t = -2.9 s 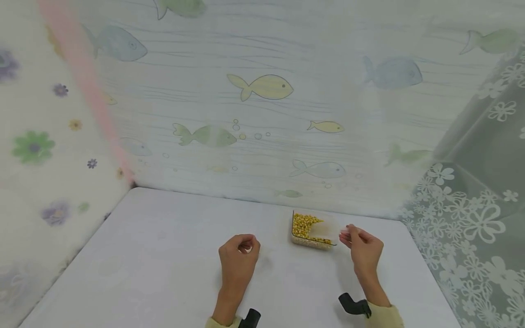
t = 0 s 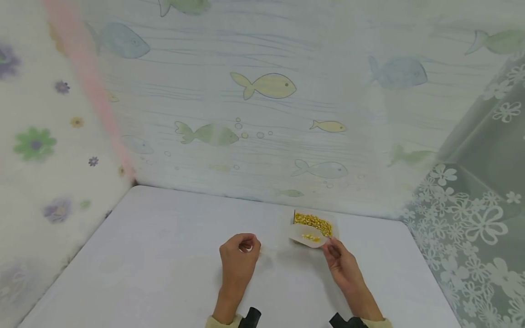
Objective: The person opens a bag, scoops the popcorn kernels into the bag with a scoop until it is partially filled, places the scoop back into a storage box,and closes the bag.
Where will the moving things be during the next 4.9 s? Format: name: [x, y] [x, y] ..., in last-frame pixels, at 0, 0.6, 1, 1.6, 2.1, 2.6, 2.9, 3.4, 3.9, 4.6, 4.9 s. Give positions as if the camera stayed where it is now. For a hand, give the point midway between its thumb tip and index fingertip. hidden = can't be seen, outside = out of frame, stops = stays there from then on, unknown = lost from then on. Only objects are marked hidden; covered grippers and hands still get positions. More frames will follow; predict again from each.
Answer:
translucent plastic scoop: [308, 236] [287, 242] [284, 240] [283, 240] [279, 239] [279, 239] [278, 240] [288, 238] [313, 234] [327, 233] [330, 235]
right hand: [329, 238] [310, 239] [307, 238] [304, 231] [302, 230] [301, 229] [298, 229] [314, 229] [339, 228] [352, 230] [352, 231]

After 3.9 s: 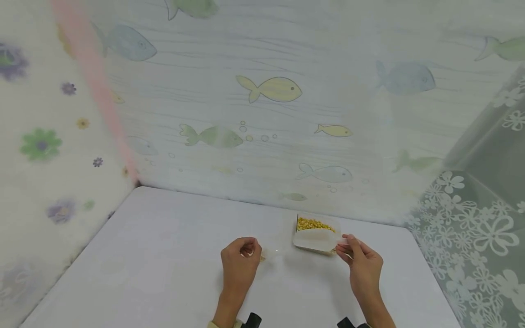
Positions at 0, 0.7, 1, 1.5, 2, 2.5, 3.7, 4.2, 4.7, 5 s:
translucent plastic scoop: [317, 240] [330, 239] [333, 240] [333, 239] [329, 237] [328, 238] [326, 231] [314, 241] [292, 247] [288, 248]
right hand: [343, 234] [356, 236] [357, 237] [352, 237] [347, 237] [348, 240] [348, 239] [336, 243] [316, 246] [309, 243]

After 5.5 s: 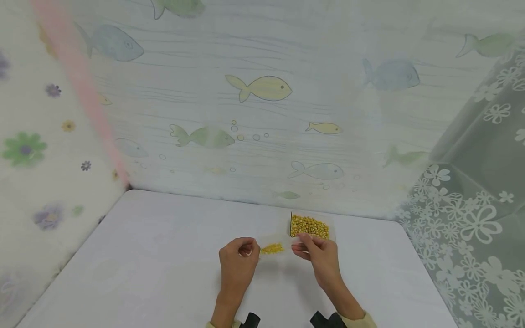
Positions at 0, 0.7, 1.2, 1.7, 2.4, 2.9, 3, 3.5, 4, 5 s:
translucent plastic scoop: [275, 245] [273, 244] [278, 246] [305, 237] [328, 232] [330, 233] [329, 233] [325, 233] [323, 234] [326, 231]
right hand: [297, 235] [293, 235] [302, 239] [330, 235] [354, 230] [349, 228] [346, 229] [342, 234] [342, 237] [346, 239]

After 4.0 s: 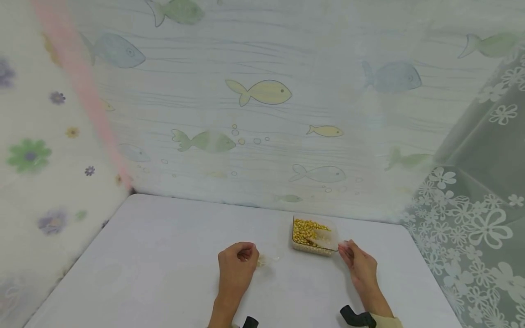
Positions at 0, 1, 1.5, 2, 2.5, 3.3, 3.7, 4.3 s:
translucent plastic scoop: [326, 238] [329, 235] [329, 234] [325, 231] [307, 246] [285, 255] [281, 253] [277, 255]
right hand: [346, 241] [349, 243] [351, 241] [349, 240] [330, 246] [310, 250] [305, 247] [300, 243]

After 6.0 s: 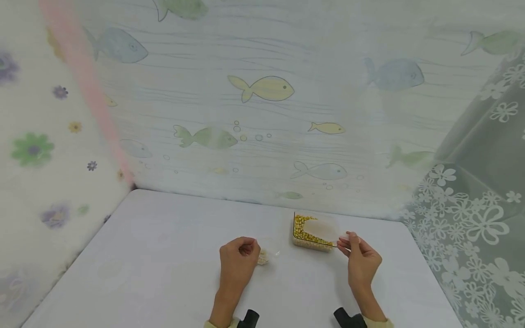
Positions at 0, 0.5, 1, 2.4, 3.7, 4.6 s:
translucent plastic scoop: [322, 230] [331, 231] [327, 234] [324, 229] [293, 250] [280, 250]
right hand: [346, 232] [347, 230] [343, 233] [347, 237] [315, 249] [303, 241]

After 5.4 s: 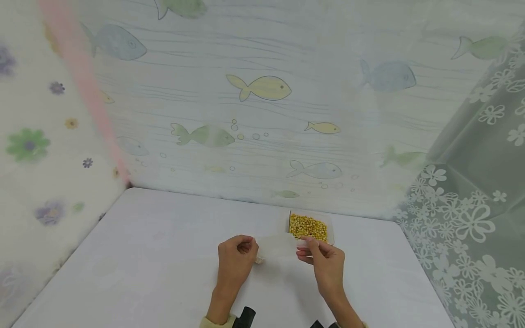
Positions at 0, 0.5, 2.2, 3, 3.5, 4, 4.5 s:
translucent plastic scoop: [278, 245] [306, 236] [321, 232] [322, 229] [319, 225] [315, 227] [309, 229]
right hand: [303, 238] [330, 234] [340, 233] [342, 234] [340, 233] [335, 234] [331, 234]

